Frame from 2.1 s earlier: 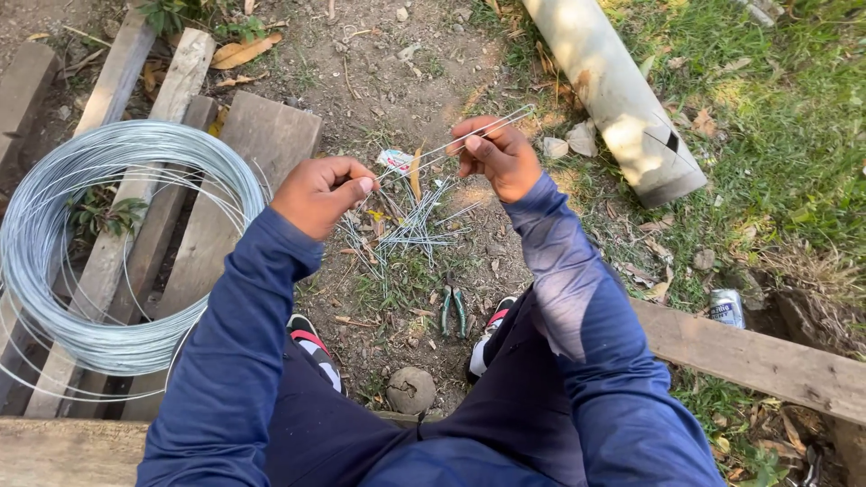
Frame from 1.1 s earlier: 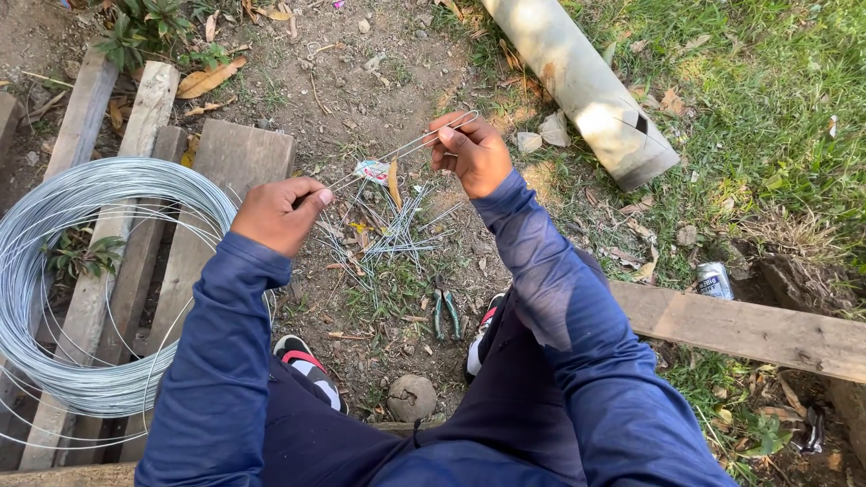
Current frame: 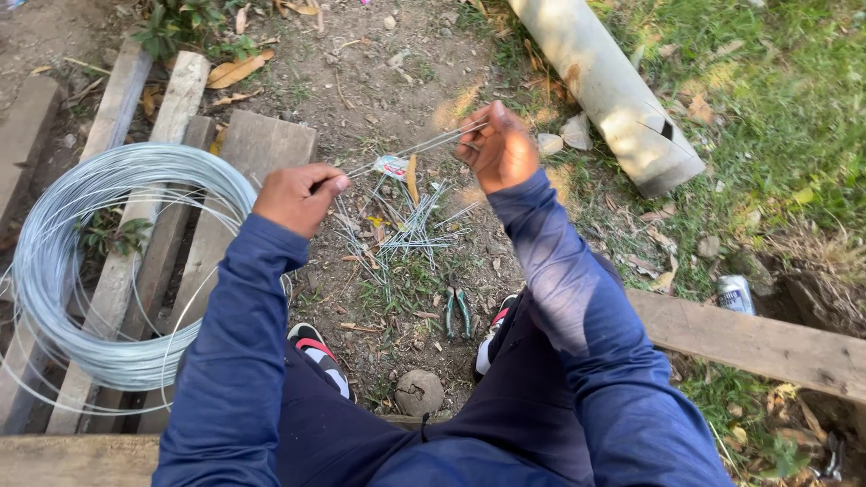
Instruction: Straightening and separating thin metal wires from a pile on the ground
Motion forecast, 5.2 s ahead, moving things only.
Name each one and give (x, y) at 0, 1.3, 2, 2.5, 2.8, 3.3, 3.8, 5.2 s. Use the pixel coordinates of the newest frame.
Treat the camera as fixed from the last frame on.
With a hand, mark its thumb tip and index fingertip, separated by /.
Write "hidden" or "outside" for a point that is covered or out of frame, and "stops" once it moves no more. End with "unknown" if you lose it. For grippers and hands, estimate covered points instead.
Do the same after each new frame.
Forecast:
folded thin metal wire: (417, 147) (426, 138) (418, 142) (423, 145) (428, 147) (438, 144) stops
left hand: (337, 182)/(347, 185) (353, 185)/(357, 183) (337, 181)/(346, 188) (344, 184)/(351, 189) (343, 187)/(351, 187) (357, 197)/(364, 203) (352, 187)/(358, 185) (355, 174)/(336, 186)
right hand: (500, 101)/(477, 115) (458, 123)/(451, 118) (475, 110)/(462, 110) (432, 132)/(412, 132) (446, 129)/(426, 138) (461, 121)/(444, 133) (446, 137)/(439, 134) (437, 152)/(428, 141)

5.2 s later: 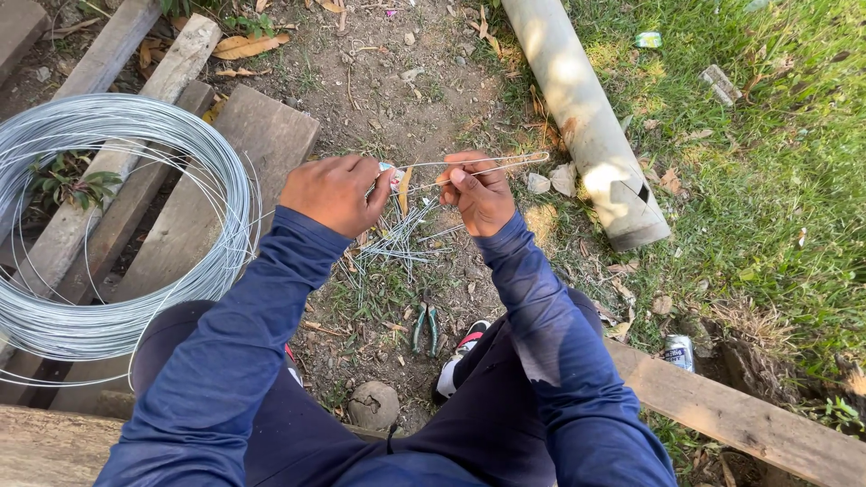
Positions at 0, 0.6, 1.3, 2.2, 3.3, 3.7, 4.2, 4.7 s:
folded thin metal wire: (467, 168) (478, 177) (479, 178) (481, 187) (460, 172) (462, 166) (451, 162) (439, 158)
left hand: (384, 176)/(362, 183) (390, 186)/(372, 190) (390, 186)/(371, 193) (393, 193)/(376, 195) (386, 188)/(375, 191) (393, 194)/(387, 199) (379, 182)/(373, 196) (365, 171)/(356, 188)
right hand: (457, 170)/(450, 158) (435, 182)/(426, 173) (434, 186)/(429, 180) (445, 192)/(430, 191) (444, 174)/(442, 157) (441, 168)/(441, 159) (455, 158)/(458, 150) (476, 143)/(465, 142)

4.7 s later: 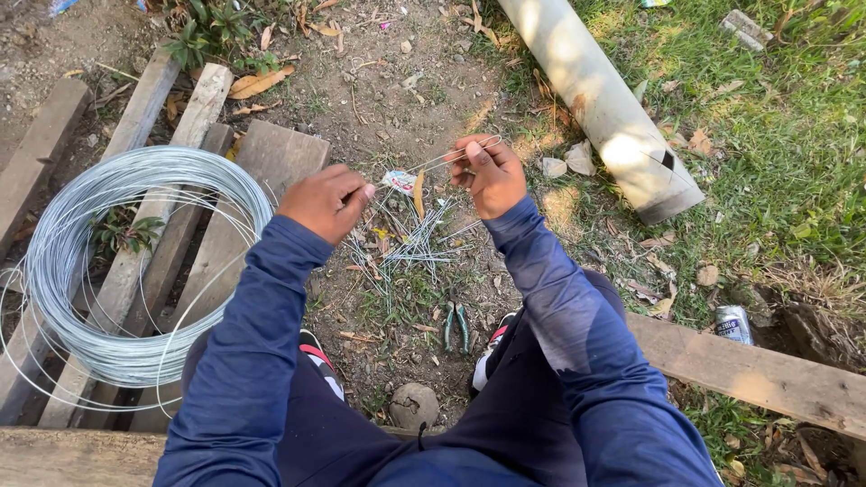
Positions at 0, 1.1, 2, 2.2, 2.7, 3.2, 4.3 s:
left hand: (363, 186)/(358, 202) (389, 199)/(405, 183) (391, 190)/(404, 178) (395, 196)/(406, 183) (395, 191)/(405, 178) (395, 193)/(406, 178) (389, 200)/(397, 184)
right hand: (472, 142)/(461, 142) (442, 161)/(429, 168) (444, 161)/(433, 164) (443, 161)/(433, 166) (428, 171)/(441, 152) (429, 168)/(448, 157) (442, 173)/(447, 173)

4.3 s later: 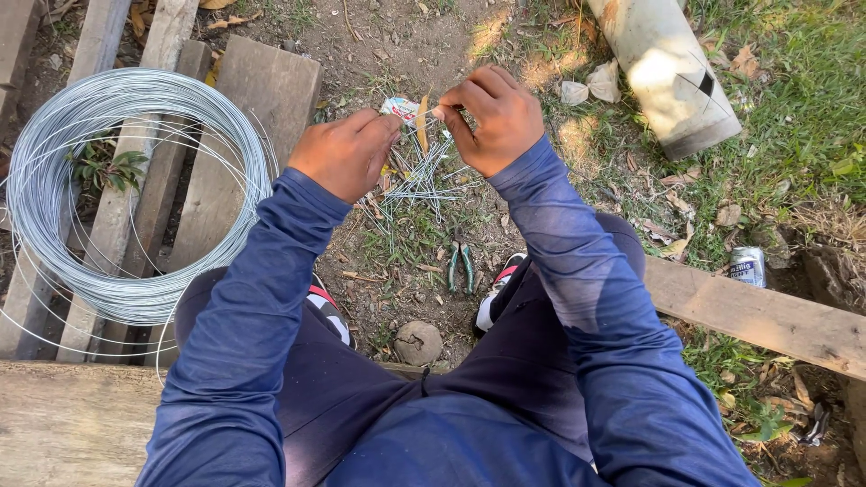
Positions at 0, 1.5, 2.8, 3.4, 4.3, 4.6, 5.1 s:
folded thin metal wire: (433, 112) (431, 108) (443, 95) (444, 93) (440, 95) (445, 87) (456, 85)
left hand: (383, 138)/(392, 119) (388, 134)/(392, 123) (386, 136)/(389, 130) (382, 134)/(383, 127) (377, 135)/(378, 141) (355, 143)/(365, 140) (365, 142)/(378, 140)
right hand: (445, 106)/(451, 106) (446, 98)/(434, 92) (462, 87)/(446, 87) (497, 62)/(486, 73) (447, 94)/(439, 89) (475, 73)/(465, 66) (458, 90)/(445, 85)

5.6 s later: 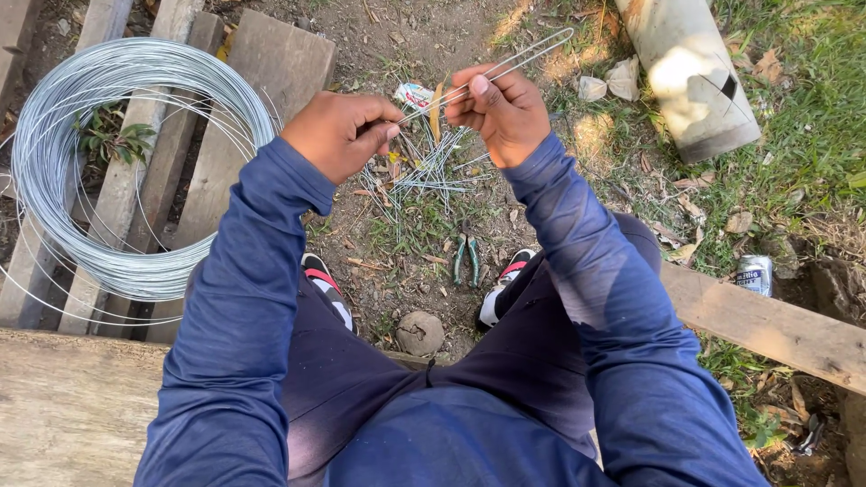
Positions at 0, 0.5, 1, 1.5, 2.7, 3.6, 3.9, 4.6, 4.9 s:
folded thin metal wire: (484, 78) (481, 77) (481, 76) (482, 104) (484, 105) (497, 83) (499, 88) (495, 78) (488, 83)
left hand: (387, 131)/(402, 122) (377, 125)/(384, 124) (381, 130)/(387, 128) (421, 155)/(416, 130) (407, 155)/(403, 148) (390, 128)/(399, 107) (393, 137)/(405, 133) (395, 126)/(405, 130) (396, 120)/(403, 137)
right hand: (479, 82)/(462, 77) (574, 37)/(532, 17) (570, 33)/(532, 41) (557, 44)/(533, 64) (559, 38)/(540, 60) (500, 60)/(479, 72) (491, 84)/(477, 83) (489, 75)/(479, 63) (498, 70)/(498, 65)

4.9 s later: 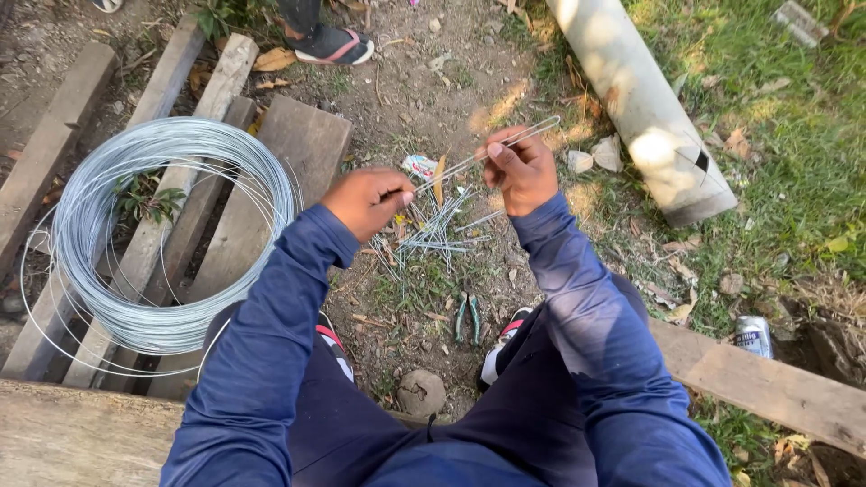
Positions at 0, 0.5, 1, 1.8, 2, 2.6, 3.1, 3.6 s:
left hand: (406, 185)/(412, 198) (401, 188)/(401, 195) (404, 188)/(402, 190) (399, 182)/(398, 194) (400, 183)/(397, 190) (396, 177)/(395, 194) (402, 187)/(403, 202) (409, 195)/(406, 196)
right hand: (493, 144)/(493, 140) (501, 140)/(490, 136) (505, 139)/(496, 130) (530, 126)/(522, 115) (532, 122)/(522, 115) (527, 120)/(515, 115) (521, 128)/(509, 128) (521, 127)/(495, 131)

